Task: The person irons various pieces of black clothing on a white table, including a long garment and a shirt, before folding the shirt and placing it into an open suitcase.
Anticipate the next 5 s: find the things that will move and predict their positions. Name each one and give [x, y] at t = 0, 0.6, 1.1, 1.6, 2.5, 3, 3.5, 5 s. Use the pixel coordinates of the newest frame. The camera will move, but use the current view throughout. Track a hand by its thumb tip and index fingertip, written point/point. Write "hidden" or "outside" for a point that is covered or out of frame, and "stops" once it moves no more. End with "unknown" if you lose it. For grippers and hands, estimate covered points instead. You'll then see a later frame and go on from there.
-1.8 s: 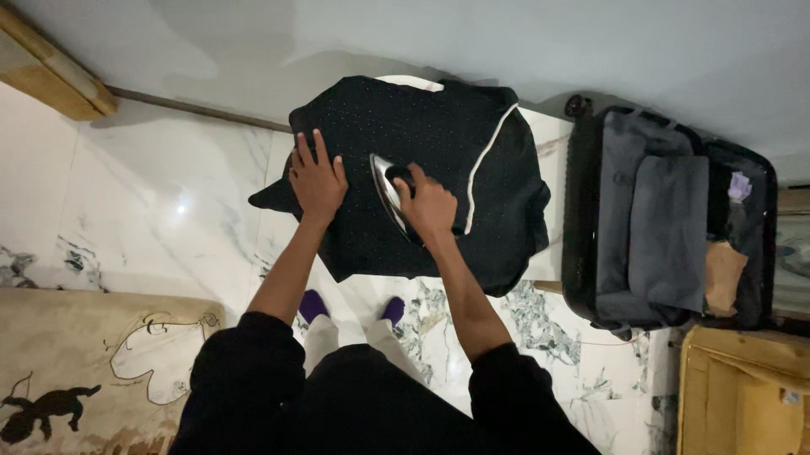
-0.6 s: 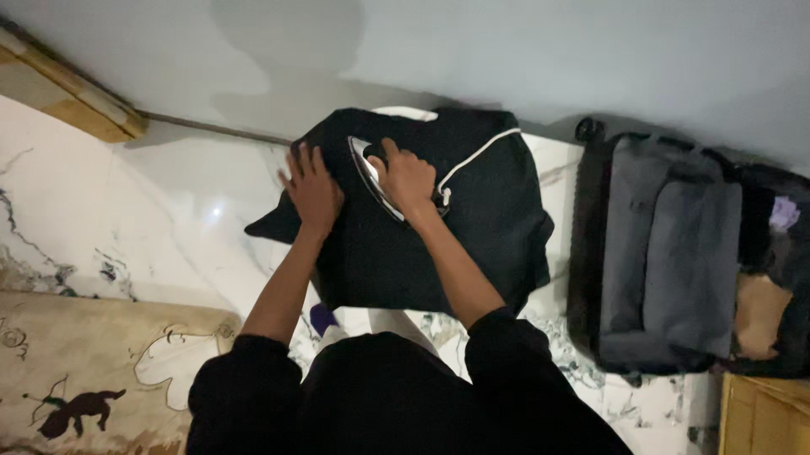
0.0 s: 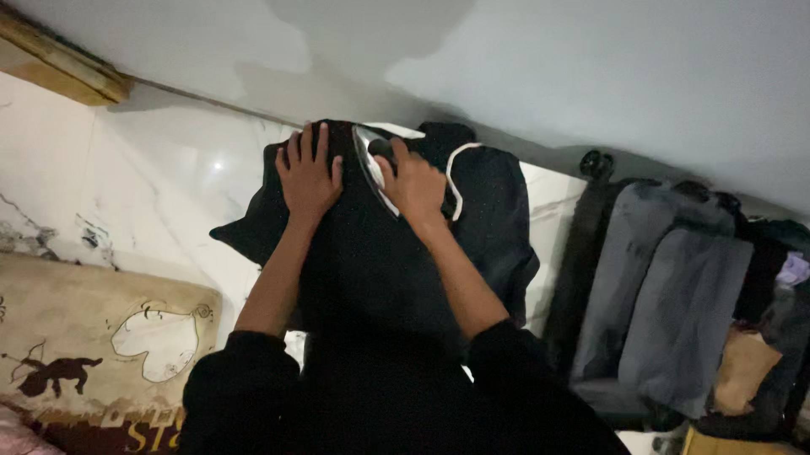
clothes iron with black handle: [385, 169] [392, 171] [397, 181] [459, 227] [491, 229] [530, 190] [524, 196] [513, 207]
left hand: [337, 156]/[322, 124] [338, 156]/[323, 124] [337, 157]/[322, 124] [340, 157]/[326, 125] [431, 185]/[430, 157] [455, 181]/[453, 151] stops
right hand: [377, 157]/[393, 141] [383, 165]/[399, 146] [387, 171]/[408, 155] [456, 212]/[475, 203] [492, 214]/[513, 210] [530, 174]/[549, 167] [519, 185]/[535, 174] [506, 197]/[521, 185]

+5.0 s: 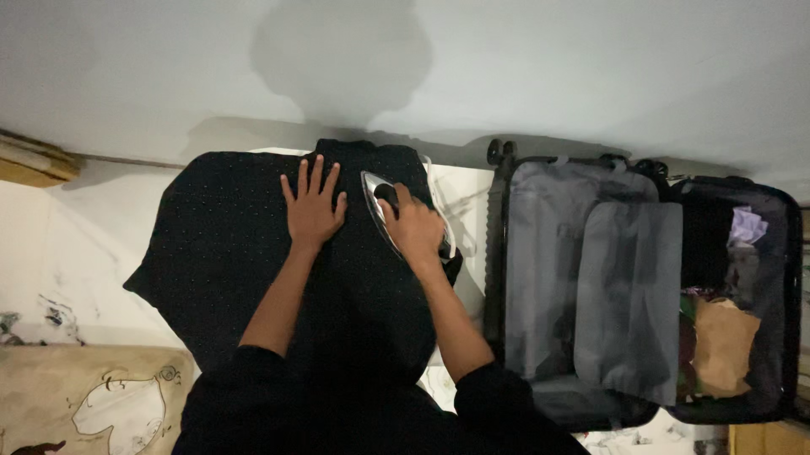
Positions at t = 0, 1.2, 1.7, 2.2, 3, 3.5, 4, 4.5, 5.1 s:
clothes iron with black handle: [392, 210] [308, 224] [316, 230] [349, 217] [412, 217] [400, 210] [416, 212] [339, 306] [405, 281]
left hand: [342, 194]/[335, 164] [221, 214]/[210, 184] [219, 215]/[207, 185] [224, 213]/[212, 184] [345, 200]/[335, 170] [345, 198]/[335, 168] [337, 202]/[331, 181] [262, 309]/[242, 284] [277, 332]/[253, 305]
right hand: [381, 201]/[397, 186] [256, 226]/[279, 206] [268, 229]/[292, 215] [318, 218]/[342, 204] [416, 192]/[433, 186] [393, 194]/[412, 184] [407, 238]/[429, 224] [314, 345]/[329, 320] [412, 331]/[425, 320]

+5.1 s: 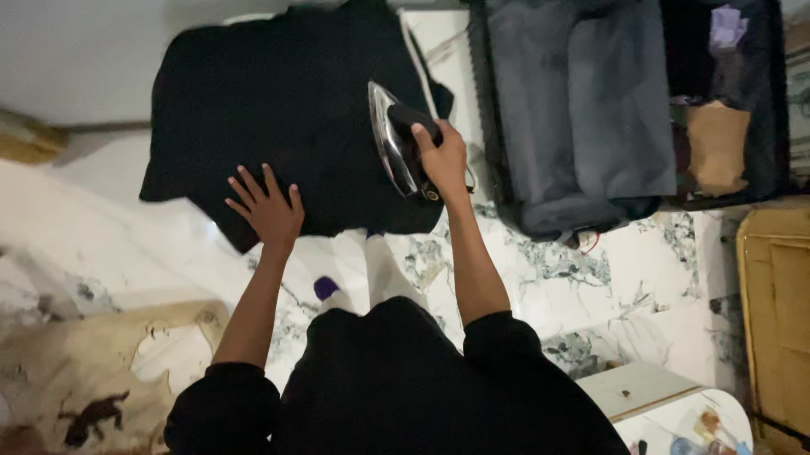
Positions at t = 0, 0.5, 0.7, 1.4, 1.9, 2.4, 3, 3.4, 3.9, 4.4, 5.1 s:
clothes iron with black handle: [404, 136] [461, 17] [456, 14] [453, 54] stops
black speckled long-sleeve shirt: [294, 124] [294, 124] [294, 124] [294, 124] [294, 124] [299, 134] [301, 166] [293, 166] [286, 148] [287, 131] [298, 113]
left hand: [293, 186]/[264, 167] [361, 73]/[341, 53] [359, 63]/[339, 38] [353, 88]/[337, 63] [283, 194]/[261, 172] [229, 226]/[254, 226] [188, 253]/[200, 240] [136, 250]/[149, 254] [116, 245]/[110, 242] [98, 204]/[95, 200] [130, 137]/[107, 153]
right hand: [416, 124]/[427, 122] [486, 27]/[488, 26] [472, 19]/[477, 15] [470, 88]/[481, 75] [424, 223]/[443, 208] [394, 237]/[396, 238] [429, 244]/[425, 239] [418, 245]/[412, 240] [427, 232]/[426, 221] [436, 172]/[436, 154] [427, 133]/[424, 122]

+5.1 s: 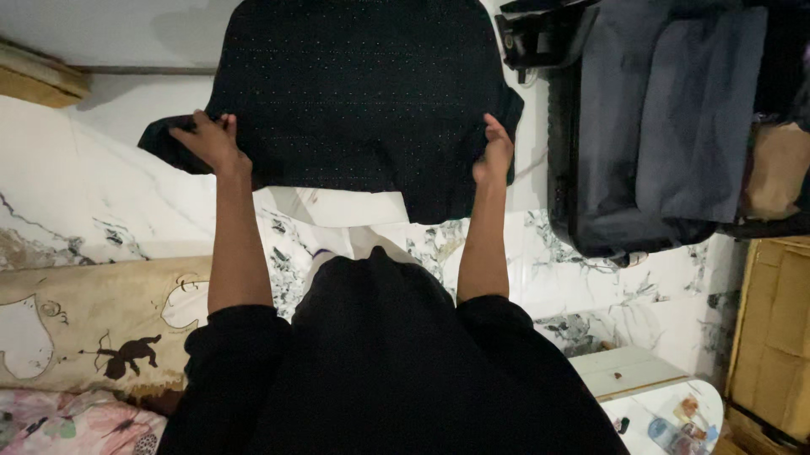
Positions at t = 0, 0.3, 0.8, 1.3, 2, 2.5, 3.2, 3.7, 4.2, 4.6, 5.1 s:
black speckled long-sleeve shirt: [358, 95] [361, 95] [358, 108] [354, 122] [365, 116] [368, 122] [365, 112] [360, 108] [353, 113] [355, 115] [350, 120]
left hand: [199, 118]/[172, 130] [195, 107]/[180, 107] [235, 153]/[245, 142] [397, 231]/[409, 240] [345, 170]/[333, 171] [300, 133]/[304, 120] [243, 152]/[225, 152] [231, 148]/[223, 125] [219, 104]/[170, 71] [213, 148]/[167, 131] [190, 162]/[144, 178]
right hand: [490, 130]/[488, 117] [493, 127]/[489, 120] [460, 180]/[474, 182] [446, 189]/[438, 184] [454, 165]/[443, 154] [448, 158]/[411, 160] [450, 152]/[430, 141] [456, 162]/[433, 150] [446, 159]/[435, 148] [440, 171]/[430, 163] [454, 187]/[440, 180]

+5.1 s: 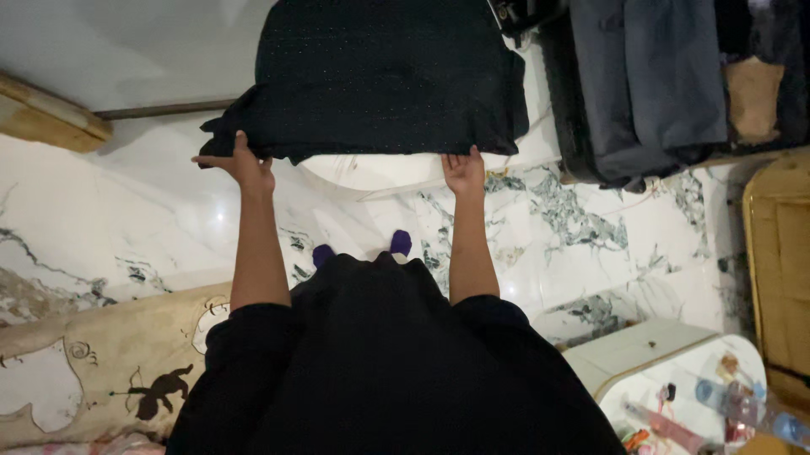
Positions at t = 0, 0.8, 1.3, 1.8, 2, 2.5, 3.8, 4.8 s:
black speckled long-sleeve shirt: [382, 78] [376, 63] [387, 59] [395, 54] [395, 54] [395, 54] [397, 29] [383, 58]
left hand: [240, 138]/[197, 162] [244, 117]/[242, 107] [248, 124]/[211, 125] [375, 84]/[358, 57] [373, 91]/[355, 64] [375, 89]/[357, 59] outside [235, 43]/[232, 35]
right hand: [476, 140]/[462, 136] [409, 95]/[404, 79] [396, 93]/[396, 70] [407, 102]/[409, 77] [437, 112]/[448, 90] [443, 116]/[456, 94] outside [509, 7]/outside

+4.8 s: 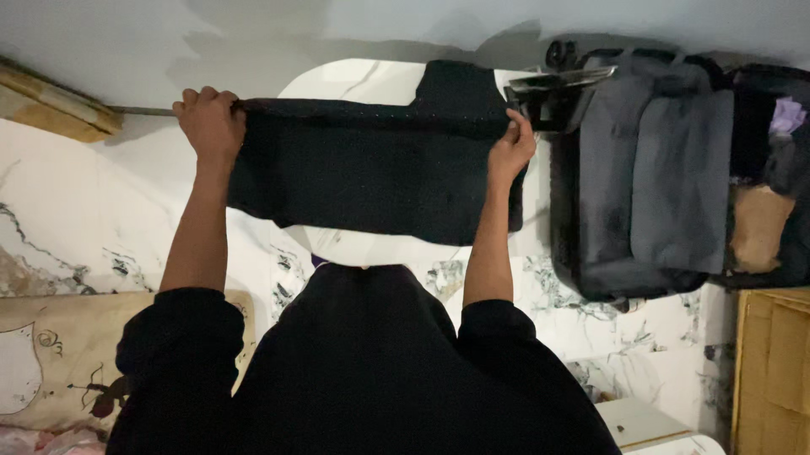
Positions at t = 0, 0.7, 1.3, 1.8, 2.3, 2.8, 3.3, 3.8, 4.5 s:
black speckled long-sleeve shirt: [373, 167] [364, 196] [395, 185] [414, 186] [417, 187] [421, 196] [426, 201] [408, 196] [377, 186]
left hand: [235, 113]/[233, 105] [219, 181]/[230, 163] [370, 152]/[374, 146] [455, 122]/[443, 119] [435, 156]/[441, 144] [432, 160]/[429, 144] [404, 142]/[406, 124] [340, 157]/[323, 142] [250, 169]/[247, 154]
right hand: [515, 123]/[510, 113] [498, 190]/[495, 182] [485, 189]/[496, 177] [491, 180]/[500, 171] [468, 170]/[477, 171] [470, 190]/[482, 187] [475, 197]/[473, 157] [476, 176]/[475, 164] [470, 140]/[468, 135]

